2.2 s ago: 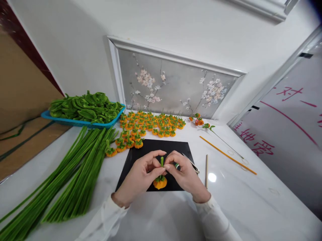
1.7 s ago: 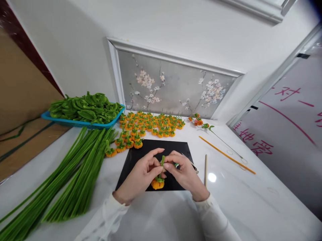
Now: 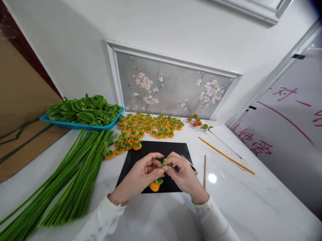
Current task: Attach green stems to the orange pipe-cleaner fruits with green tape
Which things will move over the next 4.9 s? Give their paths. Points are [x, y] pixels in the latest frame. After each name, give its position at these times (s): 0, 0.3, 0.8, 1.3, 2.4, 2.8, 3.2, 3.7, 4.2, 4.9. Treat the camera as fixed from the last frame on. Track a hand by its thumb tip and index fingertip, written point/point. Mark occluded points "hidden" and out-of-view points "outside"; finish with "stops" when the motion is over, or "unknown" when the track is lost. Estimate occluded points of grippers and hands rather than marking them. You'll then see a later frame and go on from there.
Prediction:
orange pipe-cleaner fruit with green stem: [155, 185] [154, 184] [154, 191] [153, 189] [155, 187] [153, 183] [154, 171] [154, 175] [153, 178] [155, 176]
left hand: [165, 168]/[164, 158] [165, 173]/[162, 158] [165, 176]/[165, 160] [165, 176]/[163, 158] [165, 171]/[167, 155] [163, 167]/[166, 151] [165, 157]/[163, 146] [161, 159]/[160, 146] [161, 161]/[160, 150] [161, 156]/[161, 157]
right hand: [164, 166]/[165, 172] [162, 167]/[164, 172] [163, 170]/[163, 174] [161, 169]/[163, 173] [162, 167]/[162, 172] [162, 161]/[165, 168] [162, 154]/[161, 159] [160, 156]/[158, 160] [160, 157]/[160, 160] [161, 158]/[161, 162]

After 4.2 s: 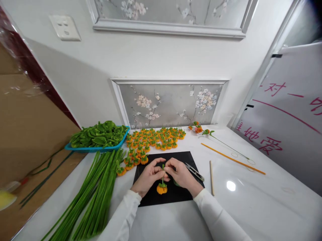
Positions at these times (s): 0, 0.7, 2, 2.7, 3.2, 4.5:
left hand: [167, 171]/[166, 161] [166, 167]/[167, 167] [167, 173]/[164, 180] [167, 171]/[165, 180] [169, 176]/[167, 170] [167, 178]/[166, 170]
right hand: [166, 167]/[167, 171] [167, 168]/[168, 173] [167, 171]/[168, 175] [168, 171]/[168, 171] [169, 169]/[167, 174] [166, 170]/[164, 177]

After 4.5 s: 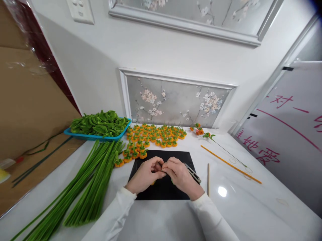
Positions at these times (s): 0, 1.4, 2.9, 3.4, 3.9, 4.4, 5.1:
roll of green floral tape: hidden [174, 179] [174, 177] [172, 176] [172, 174] [178, 171] [177, 170]
metal thread snips: [194, 174] [194, 174] [194, 174] [194, 174] [194, 174] [183, 171] [167, 167]
left hand: [165, 175]/[164, 167] [164, 172]/[164, 167] [166, 170]/[163, 167] [165, 171]/[164, 178] [166, 168]/[165, 174] [165, 168]/[163, 170] [159, 165]/[156, 162]
right hand: [165, 167]/[162, 173] [166, 167]/[164, 172] [168, 167]/[164, 172] [167, 168]/[167, 175] [167, 168]/[165, 171] [175, 164]/[174, 158] [167, 166]/[168, 174]

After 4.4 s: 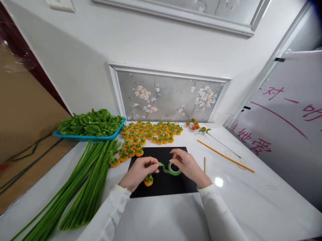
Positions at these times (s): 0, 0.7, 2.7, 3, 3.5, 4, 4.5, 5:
orange pipe-cleaner fruit with green stem: [148, 180] [148, 185] [148, 180] [151, 180] [151, 183] [152, 184] [147, 191] [149, 189]
metal thread snips: [180, 167] [163, 164] hidden [186, 157] [190, 164] stops
left hand: [161, 166]/[160, 167] [155, 162]/[152, 160] [156, 162]/[154, 157] [157, 160]/[155, 154] [159, 167]/[159, 154] [162, 170]/[161, 158] [161, 174]/[163, 161] [164, 175]/[164, 161]
right hand: [172, 160]/[170, 155] [163, 163]/[164, 171] [179, 154]/[177, 155] [190, 161]/[188, 160] [159, 165]/[157, 165] [162, 164]/[160, 170] [161, 168]/[162, 173] [163, 167]/[163, 173]

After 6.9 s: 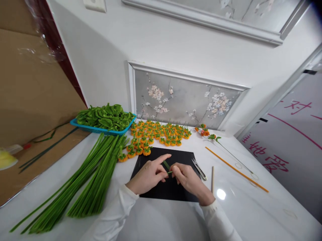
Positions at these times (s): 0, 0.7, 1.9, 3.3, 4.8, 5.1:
orange pipe-cleaner fruit with green stem: hidden [152, 189] [152, 194] [162, 177] [158, 147] [156, 145]
left hand: [166, 174]/[172, 154] [166, 174]/[173, 162] [172, 179]/[173, 163] [164, 158]/[165, 146] [168, 167]/[165, 160] [167, 168]/[165, 164]
right hand: [173, 166]/[172, 177] [174, 168]/[178, 179] [173, 167]/[168, 170] [167, 168]/[164, 165] [162, 143]/[160, 146] [158, 142]/[156, 143]

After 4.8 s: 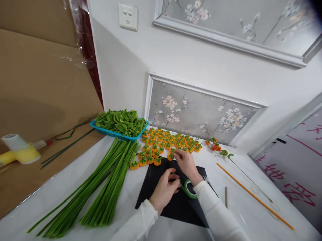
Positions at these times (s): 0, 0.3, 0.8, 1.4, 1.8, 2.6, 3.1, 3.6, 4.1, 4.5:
orange pipe-cleaner fruit with green stem: [157, 161] [157, 161] [157, 161] [159, 163] [179, 175] [181, 178] [181, 186] [170, 165] [179, 174] [181, 176]
left hand: [182, 179]/[177, 171] [181, 180]/[178, 175] [182, 181]/[181, 180] [180, 183]/[181, 181] [174, 163]/[177, 165] [186, 180]/[189, 179] [188, 190]/[189, 194] [174, 162]/[174, 161] [183, 173]/[181, 169] [186, 181]/[187, 175]
right hand: [176, 152]/[173, 155] [171, 150]/[168, 151] [169, 158]/[166, 155] [164, 159]/[161, 161] [192, 169]/[188, 169] [195, 182]/[189, 176] [192, 181]/[188, 186] [179, 171]/[179, 171] [191, 177]/[190, 179] [190, 179]/[187, 180]

